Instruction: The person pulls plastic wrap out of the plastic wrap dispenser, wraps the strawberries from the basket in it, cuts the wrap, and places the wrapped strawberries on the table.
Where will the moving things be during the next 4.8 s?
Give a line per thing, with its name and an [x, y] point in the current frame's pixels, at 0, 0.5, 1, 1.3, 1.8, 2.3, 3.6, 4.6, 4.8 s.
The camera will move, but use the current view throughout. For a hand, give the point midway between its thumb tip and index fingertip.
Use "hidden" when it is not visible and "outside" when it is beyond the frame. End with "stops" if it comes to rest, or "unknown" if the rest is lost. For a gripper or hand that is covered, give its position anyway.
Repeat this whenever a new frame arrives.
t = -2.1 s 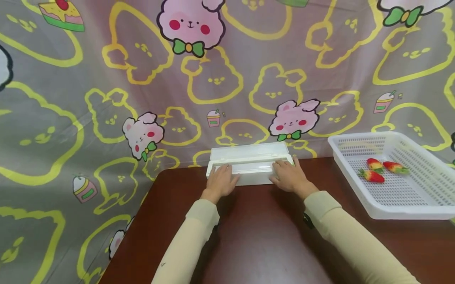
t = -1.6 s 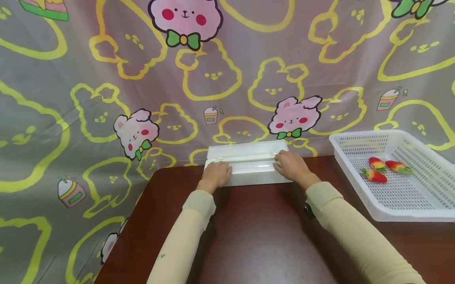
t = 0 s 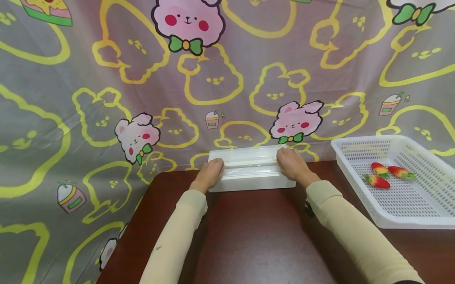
clear plastic wrap sheet: [250, 168] [255, 166] [256, 166] [256, 166] [254, 166] [248, 165] [249, 164] [256, 225] [256, 226]
left hand: [224, 169] [234, 170] [230, 163] [235, 169] [228, 171] [215, 167] [199, 165] [212, 264] [220, 270]
right hand: [280, 160] [280, 158] [280, 156] [279, 156] [280, 156] [284, 155] [301, 158] [307, 280] outside

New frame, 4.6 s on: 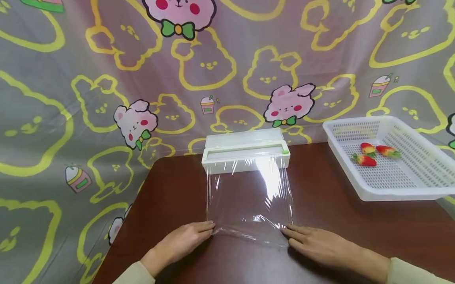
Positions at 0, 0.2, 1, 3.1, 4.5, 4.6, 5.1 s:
red strawberry with green leaves: [365, 160] [365, 160] [365, 160] hidden [252, 208] stops
left hand: [210, 235] [217, 240] [211, 243] [235, 221] [237, 219] [237, 219] [225, 230]
right hand: [294, 246] [296, 253] [298, 257] unknown

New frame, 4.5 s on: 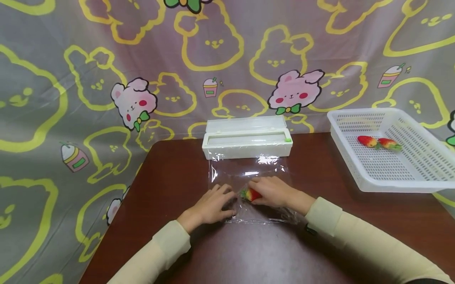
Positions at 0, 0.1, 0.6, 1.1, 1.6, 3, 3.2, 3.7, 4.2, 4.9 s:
left hand: [237, 205] [237, 205] [225, 214] [216, 219] [214, 213] [216, 196] [213, 195] [232, 198] [215, 203] [217, 203]
right hand: [251, 197] [251, 198] [274, 206] [291, 222] [291, 216] [285, 189] [286, 189] [276, 196] [291, 196] [290, 199]

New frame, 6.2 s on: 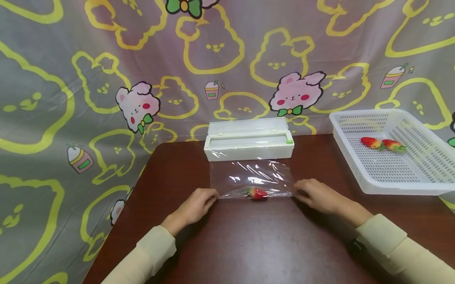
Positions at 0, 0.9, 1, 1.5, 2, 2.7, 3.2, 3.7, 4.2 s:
red strawberry with green leaves: [257, 193] [258, 183] [257, 182] [256, 182] [257, 182] [256, 181] [256, 181] [256, 182] [256, 177]
clear plastic wrap sheet: [252, 181] [253, 173] [253, 173] [251, 172] [250, 172] [252, 173] [253, 172] [253, 173] [247, 165]
left hand: [217, 199] [220, 182] [220, 181] [216, 179] [236, 183] [219, 187] [233, 189] [223, 185] [238, 182]
right hand: [295, 197] [290, 181] [290, 180] [288, 179] [274, 180] [291, 183] [283, 188] [288, 184] [275, 184]

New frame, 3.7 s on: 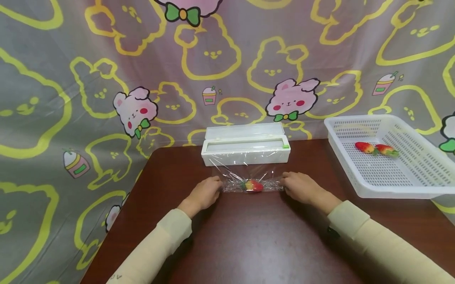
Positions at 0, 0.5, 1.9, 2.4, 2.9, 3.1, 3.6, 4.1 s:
clear plastic wrap sheet: [250, 177] [249, 166] stops
green sliding cutter tab: [286, 146] [286, 146] [286, 146] [286, 146] [277, 147] [274, 148] [265, 149] [206, 150]
left hand: [221, 190] [235, 186] [234, 178] [260, 161] [288, 146] [287, 146] [273, 147] [207, 151]
right hand: [285, 189] [272, 188] [282, 144] [282, 145] [284, 150] [287, 152] [282, 146] [282, 146]

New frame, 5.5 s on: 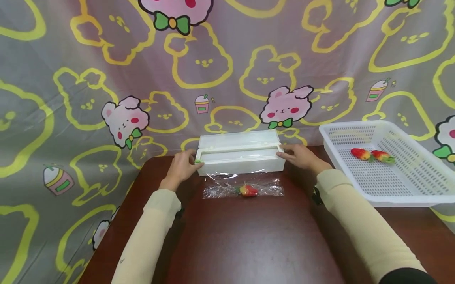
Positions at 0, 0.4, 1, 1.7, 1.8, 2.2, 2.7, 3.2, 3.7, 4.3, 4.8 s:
red strawberry with green leaves: [247, 190] [248, 191] [252, 206] [256, 222] [256, 223] [254, 213] [254, 209] stops
clear plastic wrap sheet: [243, 185] [244, 188] [245, 198] [248, 212] [249, 213] [249, 213] [247, 208] stops
left hand: [200, 161] [216, 195] [214, 208] [208, 224] [208, 223] [208, 213] [209, 208] [231, 212] [211, 216] [232, 215] [211, 214]

